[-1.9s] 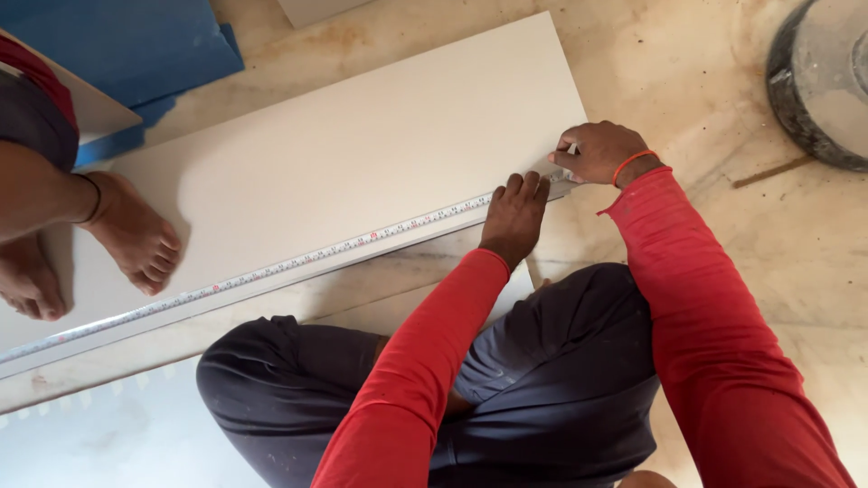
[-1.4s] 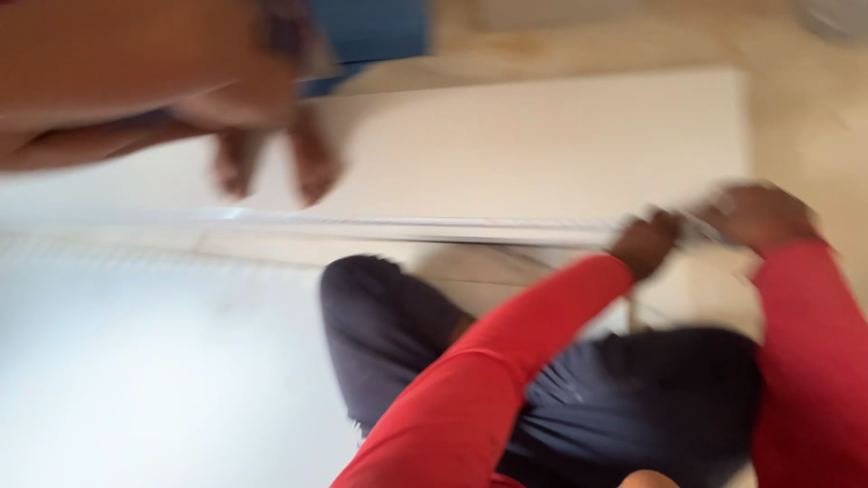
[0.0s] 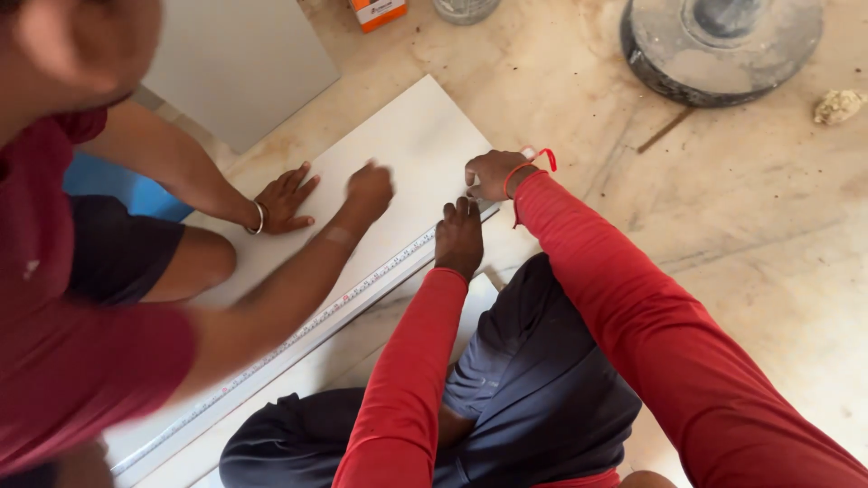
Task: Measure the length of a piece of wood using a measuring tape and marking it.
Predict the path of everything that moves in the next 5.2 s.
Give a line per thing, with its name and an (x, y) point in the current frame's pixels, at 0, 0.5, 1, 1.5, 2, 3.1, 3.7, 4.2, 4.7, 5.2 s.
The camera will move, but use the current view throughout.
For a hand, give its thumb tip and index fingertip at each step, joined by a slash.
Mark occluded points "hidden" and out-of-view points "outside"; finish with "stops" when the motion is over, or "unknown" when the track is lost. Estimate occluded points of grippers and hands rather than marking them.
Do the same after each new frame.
left hand: (471, 229)/(469, 202) (472, 228)/(469, 202) (467, 230)/(471, 204) (468, 231)/(470, 204) (467, 232)/(474, 203) (457, 229)/(467, 205) (466, 241)/(464, 208) (451, 237)/(460, 213) stops
right hand: (470, 196)/(474, 183) (474, 197)/(474, 185) (472, 195)/(474, 185) (473, 197)/(473, 188) (480, 194)/(480, 188) (469, 178)/(465, 174) (465, 186)/(464, 182) (467, 197)/(466, 186) stops

